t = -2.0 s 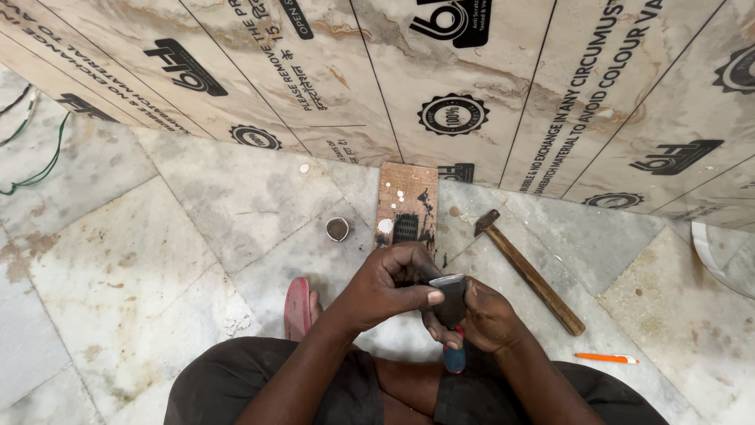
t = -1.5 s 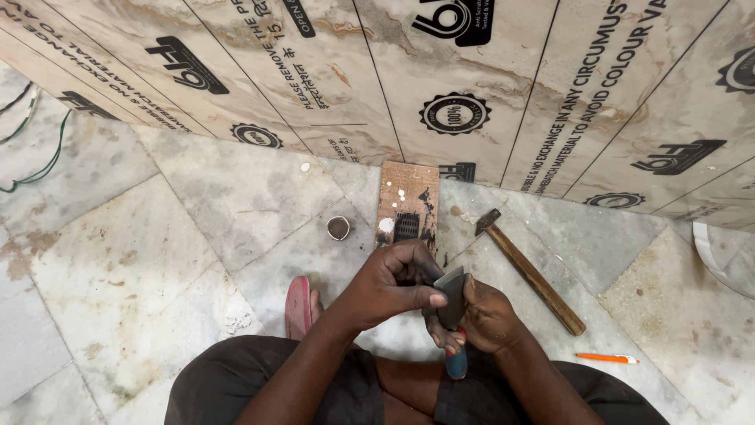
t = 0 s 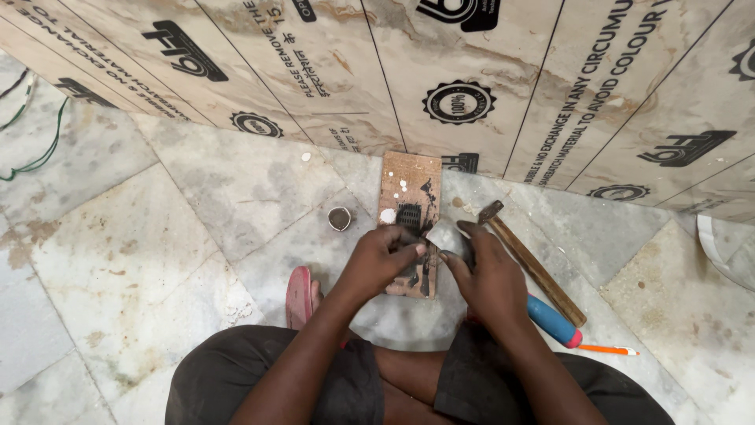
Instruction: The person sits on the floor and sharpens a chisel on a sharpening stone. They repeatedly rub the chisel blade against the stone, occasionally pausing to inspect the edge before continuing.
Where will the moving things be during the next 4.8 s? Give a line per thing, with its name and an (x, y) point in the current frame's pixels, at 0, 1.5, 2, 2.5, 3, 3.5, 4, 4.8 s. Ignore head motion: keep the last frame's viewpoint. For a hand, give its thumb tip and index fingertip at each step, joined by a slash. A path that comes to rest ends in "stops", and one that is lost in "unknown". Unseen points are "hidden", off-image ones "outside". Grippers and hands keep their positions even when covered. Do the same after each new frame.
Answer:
chisel with blue and red handle: (501, 287) (470, 257) (474, 257) (472, 267) (473, 274) (474, 252) (470, 280) (473, 247)
left hand: (424, 247)/(424, 248) (389, 272)/(408, 227) (382, 277)/(407, 234) (379, 280)/(407, 241) (386, 290)/(406, 253) (386, 260)/(414, 223) (382, 286)/(408, 255) (388, 257)/(407, 230)
right hand: (447, 258)/(464, 227) (423, 240)/(430, 238) (424, 248)/(429, 247) (414, 261)/(430, 252) (425, 268)/(428, 246) (429, 238)/(433, 226) (423, 270)/(417, 253) (426, 241)/(423, 233)

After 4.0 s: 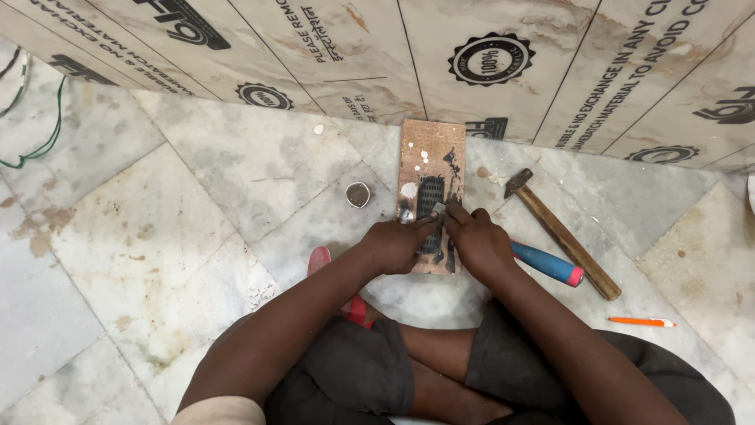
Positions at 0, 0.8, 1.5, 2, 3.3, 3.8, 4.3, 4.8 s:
chisel with blue and red handle: (505, 246) (507, 210) (505, 251) (507, 243) (505, 215) stops
left hand: (410, 255)/(436, 222) (415, 224)/(433, 194) (413, 264)/(426, 228) (417, 259)/(428, 224) (430, 240)/(432, 202) (431, 235)/(432, 197) (439, 242)/(432, 204) (437, 246)/(431, 216)
right hand: (454, 237)/(446, 219) (456, 206)/(452, 198) (444, 235)/(448, 230) (448, 231)/(450, 226) (457, 212)/(456, 205) (454, 203)/(453, 199) (454, 205)/(454, 201) (456, 214)/(450, 205)

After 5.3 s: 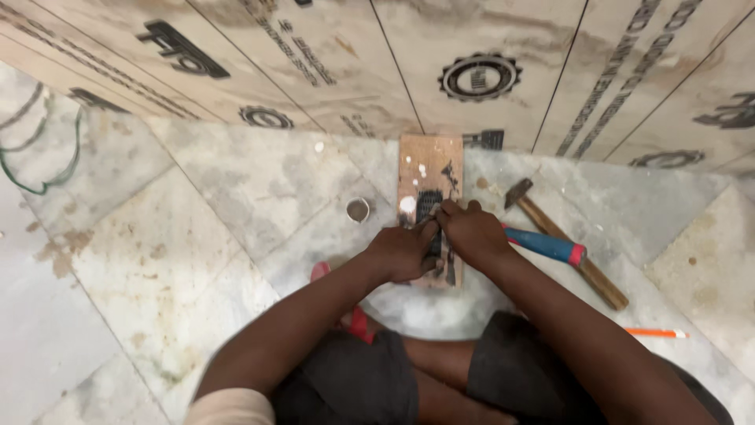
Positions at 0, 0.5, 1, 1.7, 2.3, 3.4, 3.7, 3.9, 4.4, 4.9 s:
chisel with blue and red handle: (505, 234) (505, 238) (500, 238) (501, 231) (500, 249) (508, 273) (511, 227) (514, 271) (514, 264) (511, 260)
left hand: (436, 264)/(430, 228) (439, 275)/(431, 239) (431, 265)/(424, 225) (434, 259)/(429, 219) (427, 277)/(425, 234) (435, 306)/(434, 260) (443, 257)/(441, 216) (440, 299)/(439, 256) (441, 294)/(441, 249) (442, 287)/(437, 249)
right hand: (455, 233)/(447, 222) (448, 234)/(448, 232) (447, 233)/(446, 228) (446, 223)/(448, 218) (443, 242)/(445, 236) (448, 262)/(450, 256) (455, 224)/(455, 218) (457, 261)/(457, 255) (456, 262)/(456, 247) (455, 253)/(453, 247)

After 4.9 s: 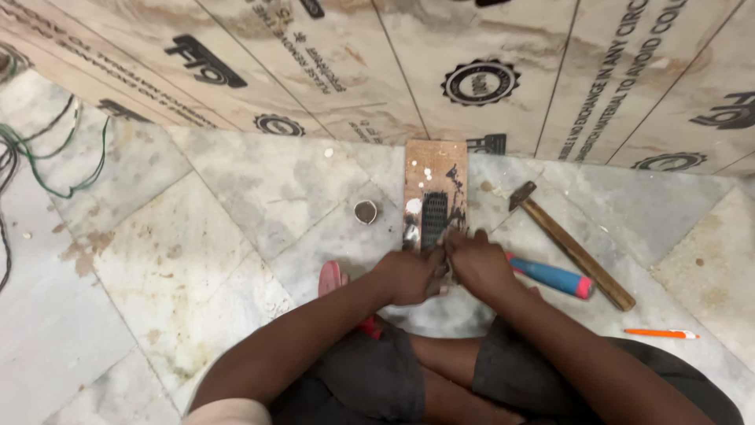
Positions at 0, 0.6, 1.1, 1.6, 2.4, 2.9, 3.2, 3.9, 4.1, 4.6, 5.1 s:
chisel with blue and red handle: (512, 262) (508, 282) (507, 279) (510, 281) (503, 235) (503, 237) (506, 281) (505, 247) (504, 245) (505, 234) (510, 230)
left hand: (443, 289)/(438, 251) (437, 311)/(435, 268) (436, 306)/(430, 266) (437, 312)/(436, 269) (436, 257)/(435, 216) (432, 259)/(431, 223) (431, 304)/(430, 262) (434, 275)/(430, 239) (432, 269)/(431, 238) (437, 261)/(433, 227) (443, 256)/(439, 220)
right hand: (456, 256)/(455, 249) (451, 270)/(451, 260) (450, 265)/(450, 256) (451, 269)/(452, 263) (455, 230)/(453, 223) (455, 231)/(453, 225) (447, 265)/(448, 258) (452, 242)/(451, 235) (455, 236)/(454, 231) (448, 229)/(450, 226) (454, 221)/(454, 216)

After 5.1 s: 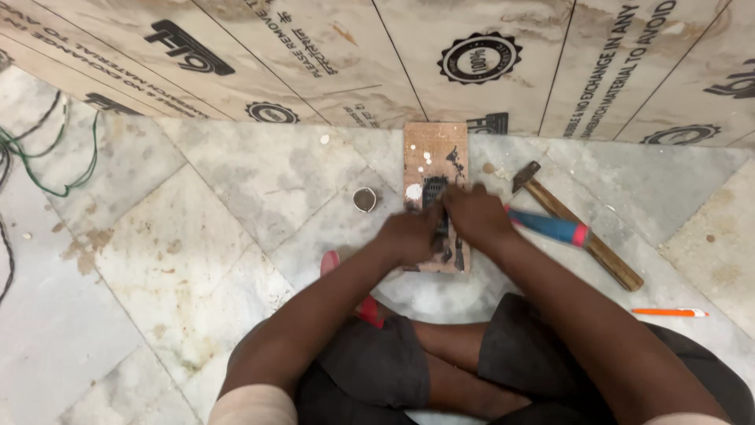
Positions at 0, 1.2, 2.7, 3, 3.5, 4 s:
chisel with blue and red handle: (511, 215) (509, 268) (521, 310) (546, 353) (536, 343) (526, 343)
left hand: (442, 244)/(438, 207) (432, 295)/(428, 261) (448, 305)/(429, 272) (498, 314)/(486, 298) (488, 303)/(479, 289) (465, 301)/(472, 295)
right hand: (453, 208)/(453, 203) (446, 259)/(447, 250) (501, 257)/(469, 252) (556, 284)/(498, 281) (542, 276)/(489, 279) (527, 282)/(478, 281)

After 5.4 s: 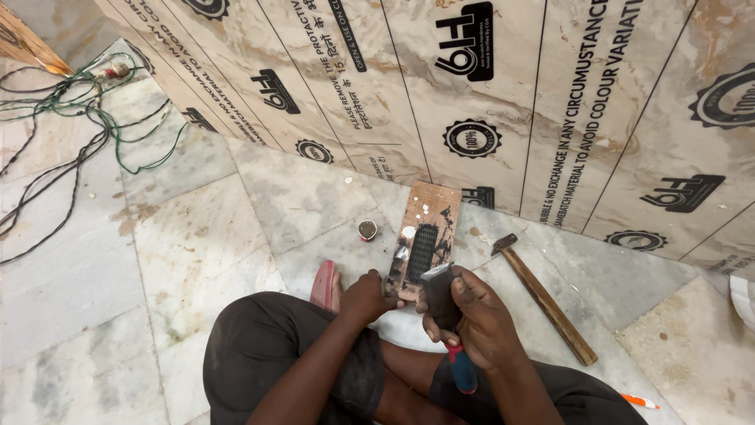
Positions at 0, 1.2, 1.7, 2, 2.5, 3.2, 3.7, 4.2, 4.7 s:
chisel with blue and red handle: (449, 328) (453, 326) (454, 326) (453, 327) (453, 322) (454, 324) (453, 326) (490, 310) (479, 311)
left hand: (403, 304)/(377, 285) (392, 262)/(436, 264) (396, 260)/(446, 269) (422, 267)/(437, 251) (436, 264)/(431, 241) (411, 256)/(415, 245) (418, 270)/(418, 251) (400, 290)/(400, 272) (396, 322)/(415, 289)
right hand: (461, 278)/(434, 283) (462, 278)/(434, 287) (462, 280)/(432, 282) (459, 281)/(434, 288) (454, 283)/(435, 290) (474, 277)/(445, 277) (475, 277)/(443, 280) (433, 291)/(439, 273) (424, 303)/(424, 287)

